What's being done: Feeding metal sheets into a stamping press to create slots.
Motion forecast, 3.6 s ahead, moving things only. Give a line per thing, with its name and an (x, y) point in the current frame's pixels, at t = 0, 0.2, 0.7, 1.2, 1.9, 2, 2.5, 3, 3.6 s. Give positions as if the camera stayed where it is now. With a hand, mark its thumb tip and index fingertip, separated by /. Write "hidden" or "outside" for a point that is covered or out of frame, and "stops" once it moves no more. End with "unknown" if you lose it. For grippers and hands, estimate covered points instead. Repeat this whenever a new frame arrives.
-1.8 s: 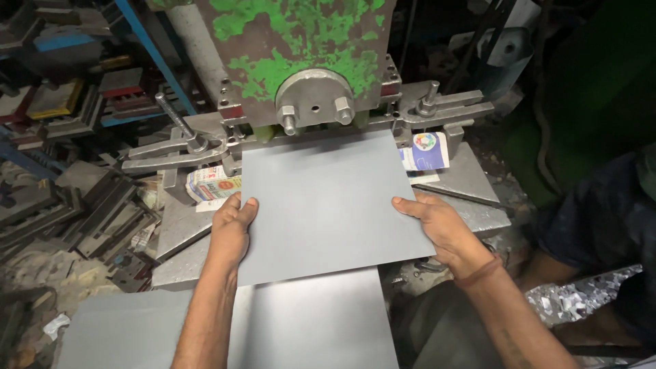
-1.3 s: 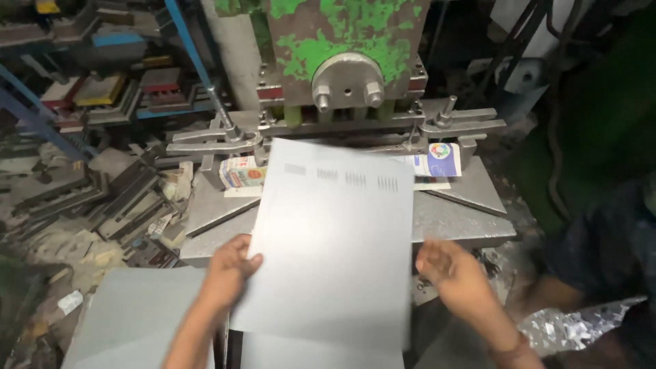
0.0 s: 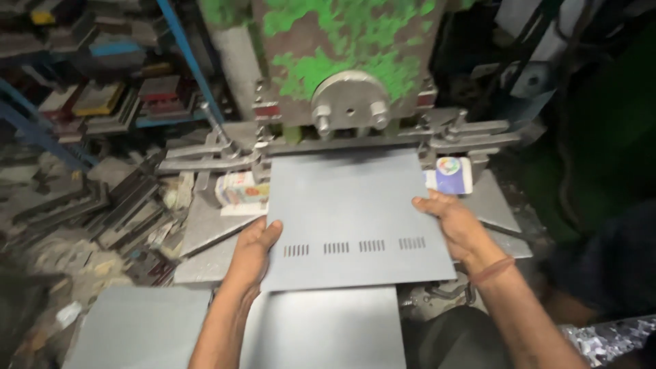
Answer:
grey metal sheet: (354, 215) (354, 217) (368, 212) (331, 341) (331, 341) (331, 341) (331, 341) (331, 341) hidden
grey metal sheet: (138, 330) (138, 330) outside outside (360, 220) (362, 208) (363, 203) (335, 237) (335, 268)
left hand: (278, 219)/(286, 219) (275, 227)/(282, 219) outside outside (292, 220)/(297, 232) (295, 203)/(297, 215) (290, 198)/(295, 202) (262, 261)/(269, 243) (253, 274)/(219, 238)
right hand: (418, 198)/(414, 195) (416, 201)/(412, 199) (433, 209)/(429, 202) (424, 338)/(428, 313) (438, 221)/(435, 218) (433, 203)/(432, 205) (423, 190)/(424, 192) (422, 261)/(421, 253) (408, 243)/(399, 247)

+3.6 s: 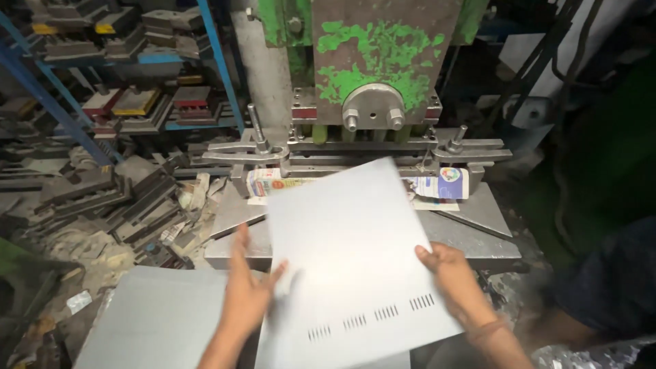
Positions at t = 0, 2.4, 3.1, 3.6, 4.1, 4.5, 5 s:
grey metal sheet: (354, 264) (325, 321) (335, 324) (341, 326) stops
grey metal sheet: (159, 318) outside (348, 297) (370, 237) (372, 208) stops
left hand: (283, 262)/(254, 228) outside (291, 331)/(302, 322) (301, 252)/(314, 249) (310, 202)/(315, 199) (308, 200)/(312, 197) (315, 200)/(307, 191)
right hand: (420, 250)/(411, 253) (368, 316)/(365, 306) (401, 326)/(399, 316) (425, 250)/(428, 254) (424, 201)/(423, 202) stops

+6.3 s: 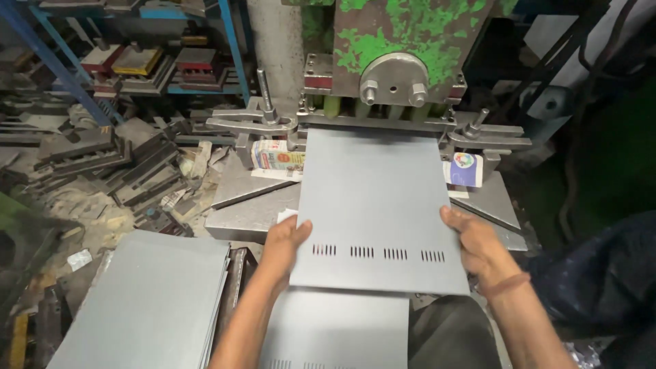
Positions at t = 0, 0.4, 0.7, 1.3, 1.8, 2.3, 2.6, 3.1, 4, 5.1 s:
grey metal sheet: (377, 205) (374, 188) (375, 189) (364, 206) (339, 323) stops
grey metal sheet: (149, 302) (149, 302) (149, 302) (137, 347) outside (309, 256) (378, 194) (382, 180) (329, 256) (380, 188)
left hand: (310, 220)/(317, 223) (312, 182)/(317, 179) (312, 181)/(317, 180) (90, 317)/(53, 313) outside (233, 290)/(241, 269) (314, 200)/(318, 193) (323, 170)/(315, 163) (272, 236)/(281, 231) (315, 188)/(319, 187)
right hand: (443, 209)/(434, 210) (440, 178)/(436, 177) (434, 175)/(433, 177) (447, 212)/(439, 197) (424, 294)/(432, 280) (410, 263)/(405, 254) (448, 203)/(444, 199) (442, 183)/(438, 183) (403, 236)/(427, 195) (440, 181)/(435, 182)

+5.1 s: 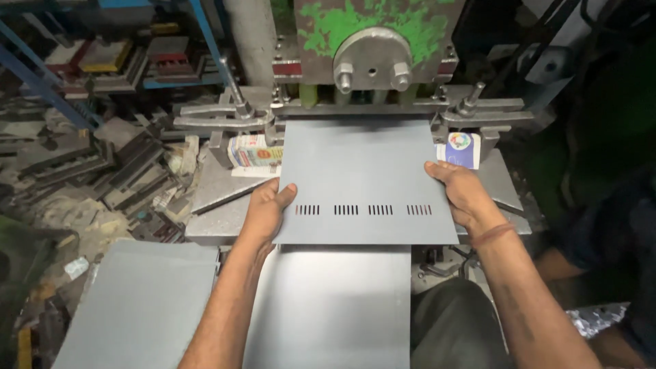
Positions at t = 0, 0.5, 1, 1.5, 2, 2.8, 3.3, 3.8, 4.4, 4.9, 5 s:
grey metal sheet: (364, 180) (358, 187) (365, 207) (343, 303) stops
grey metal sheet: (138, 305) (138, 305) outside outside outside outside outside stops
left hand: (294, 187)/(300, 185) (282, 189)/(281, 175) outside outside outside outside outside outside outside outside outside

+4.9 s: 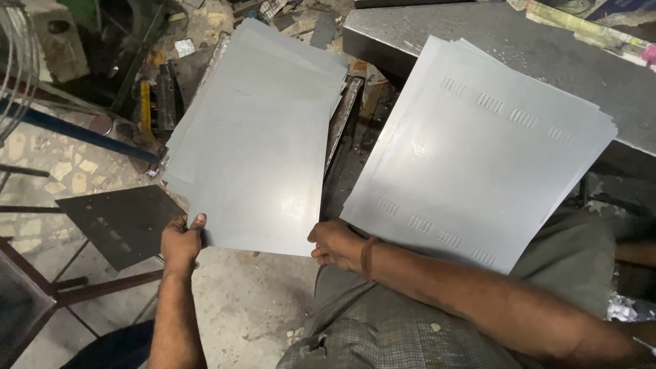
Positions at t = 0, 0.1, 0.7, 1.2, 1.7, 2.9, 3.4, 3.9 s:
grey metal sheet: (261, 169) (261, 168) (260, 161) (259, 166) (268, 166) (260, 165) (258, 167) (243, 191)
left hand: (197, 216)/(191, 219) (200, 217)/(189, 221) (199, 216)/(182, 221) (197, 218)/(180, 224) (222, 238)/(191, 229) (173, 232)/(165, 241) (168, 235)/(164, 241) (155, 231)/(153, 238)
right hand: (310, 238)/(317, 236) (310, 239)/(319, 237) (309, 237)/(310, 240) (304, 245)/(311, 247) (302, 259)/(321, 246) (300, 243)/(306, 248) (304, 244)/(308, 249) (299, 251)/(306, 252)

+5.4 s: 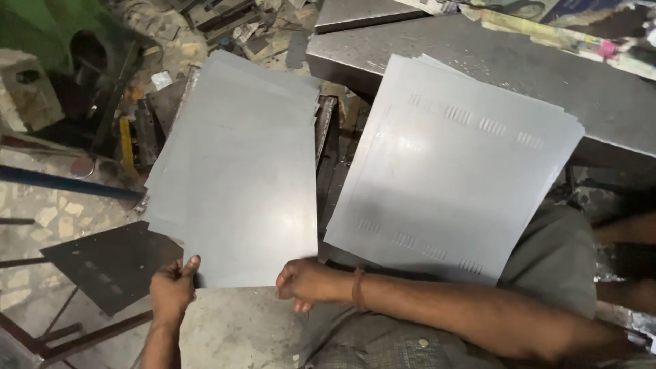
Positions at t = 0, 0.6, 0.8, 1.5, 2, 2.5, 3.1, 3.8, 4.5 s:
grey metal sheet: (453, 174) (453, 174) (453, 174) (442, 188) (435, 189) (418, 181) (409, 184) (417, 186) (424, 186)
grey metal sheet: (252, 197) (232, 211) (228, 212) (236, 196) (235, 194) (227, 193) (224, 199) (231, 197) hidden
left hand: (195, 261)/(193, 269) (287, 195)/(279, 164) (307, 155)/(304, 142) (300, 137)/(299, 141) (298, 140)/(299, 145) (297, 136)/(297, 141) (302, 139)/(299, 141) (232, 114)/(230, 104) unknown
right hand: (281, 295)/(281, 290) (335, 285)/(326, 273) (432, 267)/(417, 252) (508, 241)/(495, 230) (491, 241)/(483, 224) (483, 216)/(478, 209) (476, 222)/(471, 219) (478, 223)/(473, 215) (522, 221)/(527, 208)

